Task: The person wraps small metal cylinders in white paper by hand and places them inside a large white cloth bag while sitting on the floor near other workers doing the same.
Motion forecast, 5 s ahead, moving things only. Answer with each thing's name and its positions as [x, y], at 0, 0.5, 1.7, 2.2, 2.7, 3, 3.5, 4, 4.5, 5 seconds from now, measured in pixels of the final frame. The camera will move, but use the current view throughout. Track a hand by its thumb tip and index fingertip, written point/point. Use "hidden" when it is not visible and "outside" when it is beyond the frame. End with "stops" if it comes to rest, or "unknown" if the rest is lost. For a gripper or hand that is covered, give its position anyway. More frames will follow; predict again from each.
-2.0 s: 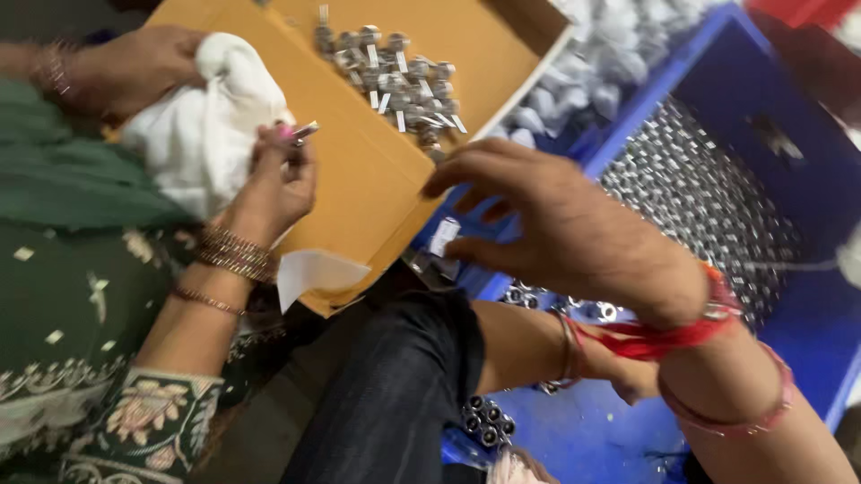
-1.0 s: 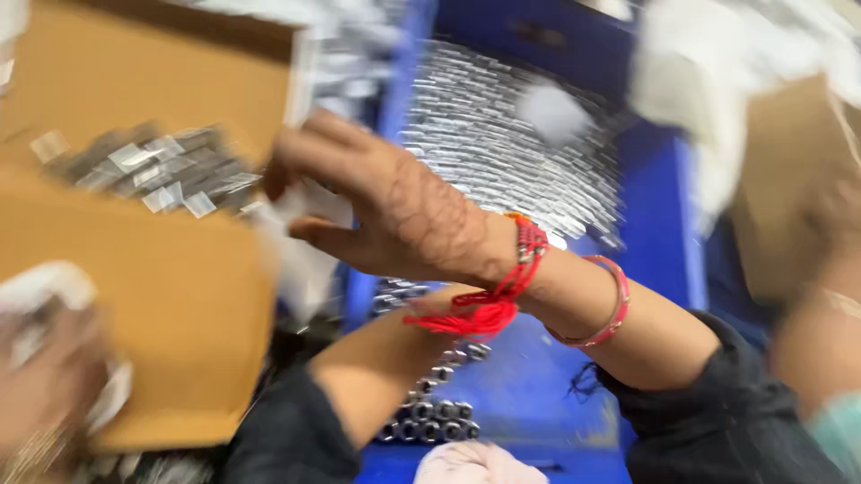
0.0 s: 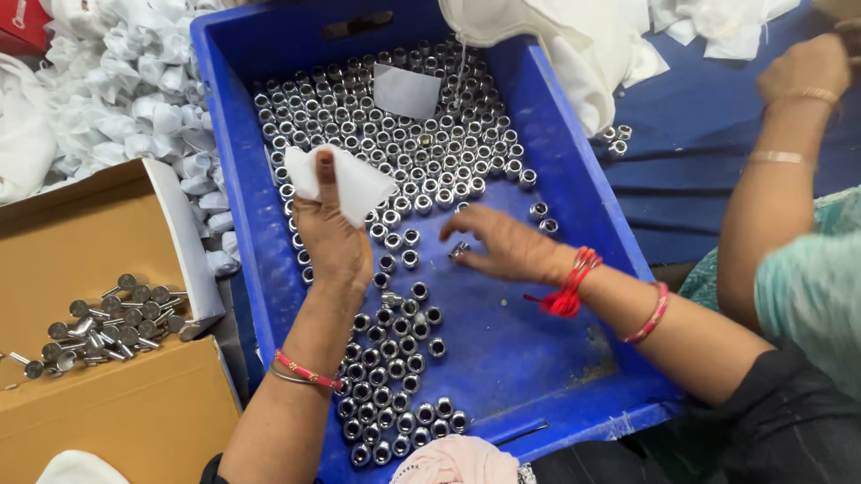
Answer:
white paper wrapper: [342, 181] [341, 183] [376, 194] [436, 210] [495, 206] [464, 224] [439, 205] [431, 204] [430, 217] [433, 214]
small chrome cylinder: [460, 251] [446, 233] [464, 216] hidden hidden hidden hidden hidden hidden hidden
left hand: [323, 161]/[335, 161] [320, 162]/[335, 164] [361, 174]/[367, 172] [429, 210]/[420, 191] [464, 250]/[455, 179] [444, 212]/[436, 188] [438, 213]/[444, 189] [433, 206]/[439, 189] [433, 220]/[437, 202] [480, 250]/[432, 191]
right hand: [458, 255]/[445, 233] [447, 247]/[438, 218] [466, 220]/[448, 200] [459, 214]/[484, 169] [513, 176]/[501, 191] [462, 215]/[464, 200] [453, 227]/[444, 199] [463, 238]/[440, 210] [460, 231]/[458, 218] [439, 224]/[423, 207]

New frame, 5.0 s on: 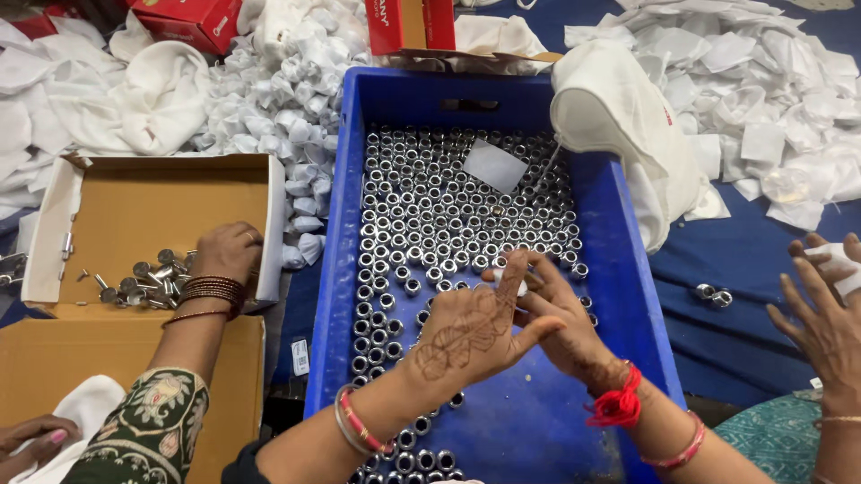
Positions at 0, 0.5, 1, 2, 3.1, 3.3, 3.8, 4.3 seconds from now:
white paper wrapper: [495, 165] [495, 165] [496, 165] [531, 275] [534, 327] [527, 310] [501, 265] [519, 299]
small chrome cylinder: hidden hidden hidden hidden hidden hidden [559, 310] [550, 383]
left hand: [552, 327]/[520, 262] [524, 447]/[519, 423] [525, 423]/[514, 381] [531, 286]/[517, 270] [540, 313]/[546, 314] [543, 303]/[540, 292] [512, 248]/[507, 238] [525, 272]/[521, 250]
right hand: [512, 292]/[500, 272] [458, 136]/[444, 108] [504, 165]/[507, 143] [556, 281]/[559, 230] [512, 284]/[514, 265] [514, 289]/[514, 269] [547, 311]/[541, 289] [561, 390]/[545, 380]

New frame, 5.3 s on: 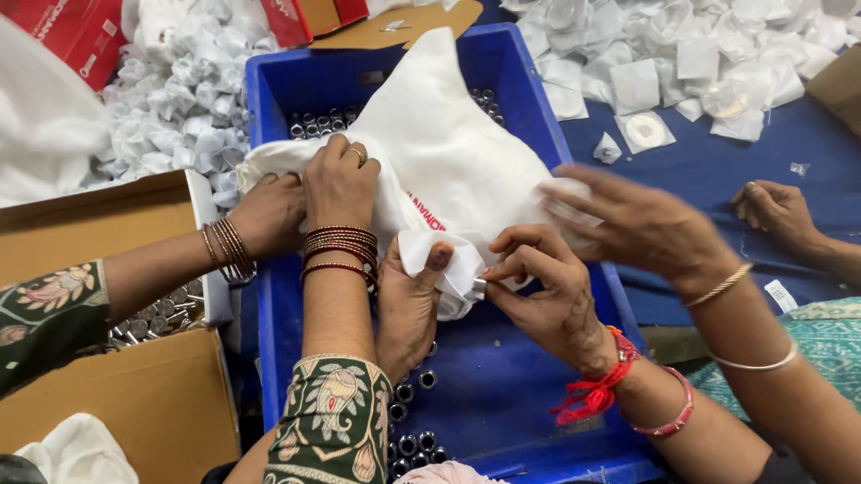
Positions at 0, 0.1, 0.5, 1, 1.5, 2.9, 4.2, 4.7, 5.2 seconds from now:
white paper wrapper: [444, 265] [450, 265] [484, 289] [488, 299] [455, 277] [477, 293] [471, 268] [512, 243] hidden
left hand: [369, 164]/[367, 167] [372, 164]/[367, 163] [402, 189]/[397, 172] [479, 291]/[481, 266] [447, 266]/[455, 242] [480, 304]/[471, 272] [474, 290]/[462, 240] [480, 297]/[452, 214] [570, 458]/[582, 433]
right hand: [490, 282]/[496, 272] [490, 282]/[501, 272] [489, 285]/[501, 257] [479, 290]/[505, 282] [465, 314]/[452, 262] [501, 290]/[508, 271] [501, 293]/[478, 263] [522, 230]/[507, 228] [440, 364]/[430, 357]

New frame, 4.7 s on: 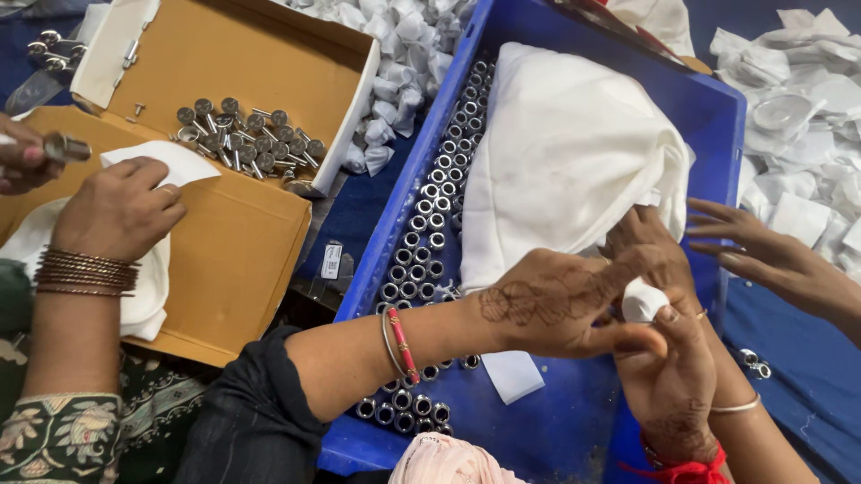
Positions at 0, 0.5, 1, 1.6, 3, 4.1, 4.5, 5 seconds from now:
bunch of white paper wrappers: hidden hidden hidden hidden [556, 247] [623, 265] [600, 255] [590, 218]
left hand: [659, 350]/[664, 252] outside outside [535, 471]/[534, 466] [571, 274]/[601, 235] [609, 294]/[650, 236] [616, 272]/[623, 231] [590, 201]/[581, 161]
right hand: [665, 297]/[645, 285] [514, 369]/[501, 355] [504, 127]/[505, 106] [538, 322]/[540, 311] [541, 269]/[555, 243] [629, 296]/[657, 247] [626, 314]/[631, 271] [619, 303]/[631, 290]

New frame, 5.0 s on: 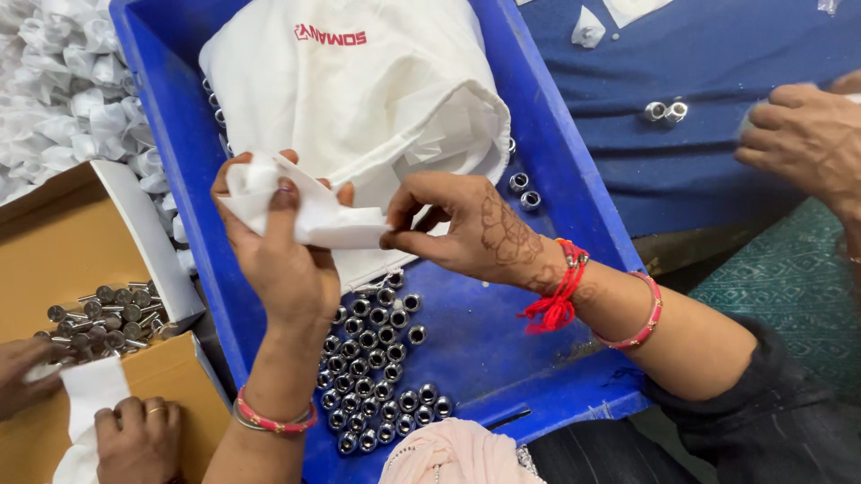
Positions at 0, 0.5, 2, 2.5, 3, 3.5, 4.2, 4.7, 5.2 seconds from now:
bunch of white paper wrappers: [293, 204] [255, 216] [361, 228] [330, 211] [269, 213] [323, 211] [325, 217] [267, 207] [297, 213]
white paper wrapper: hidden hidden [378, 199] [385, 171] hidden hidden hidden hidden hidden
left hand: [287, 187]/[247, 163] [244, 198]/[204, 173] [385, 216]/[373, 183] [328, 178]/[310, 171] [220, 175]/[225, 156] [355, 195]/[326, 162] [341, 195]/[323, 174] [246, 189]/[250, 162] [282, 187]/[288, 172]
right hand: [389, 243]/[392, 221] [457, 241]/[458, 233] [419, 210]/[412, 158] [432, 180]/[429, 134] [429, 336]/[414, 319] [412, 208]/[413, 138] [432, 178]/[427, 162] [426, 313]/[399, 290] [420, 319]/[404, 292]

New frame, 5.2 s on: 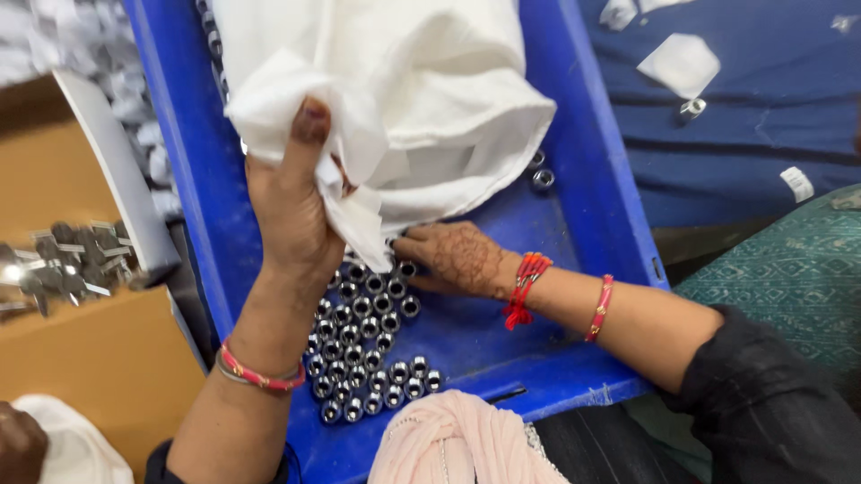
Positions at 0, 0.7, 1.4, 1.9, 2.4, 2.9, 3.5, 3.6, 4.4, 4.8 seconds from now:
bunch of white paper wrappers: [320, 141] [345, 144] [403, 182] [429, 203] [350, 173] [352, 174] [392, 203] [385, 201] [403, 203] [388, 201]
white paper wrapper: hidden [389, 140] [454, 164] [470, 182] [480, 182] [432, 182] [438, 172] [423, 176] [441, 193] [417, 179]
small chrome cylinder: [396, 247] [434, 168] hidden hidden hidden hidden hidden hidden hidden hidden
left hand: [311, 108]/[314, 94] [354, 122]/[347, 107] [451, 186]/[441, 153] [472, 205]/[467, 185] [406, 173]/[398, 146] [384, 149]/[364, 123] [410, 177]/[408, 160] [395, 170]/[393, 154] [431, 194]/[429, 179] [392, 154]/[355, 112]
right hand: [413, 281]/[401, 252] [452, 192]/[442, 153] [453, 166]/[497, 130] [471, 162]/[490, 147] [478, 175]/[504, 162] [439, 201]/[427, 156] [447, 179]/[444, 153] [440, 195]/[432, 164] [445, 201]/[459, 157] [418, 187]/[404, 153]

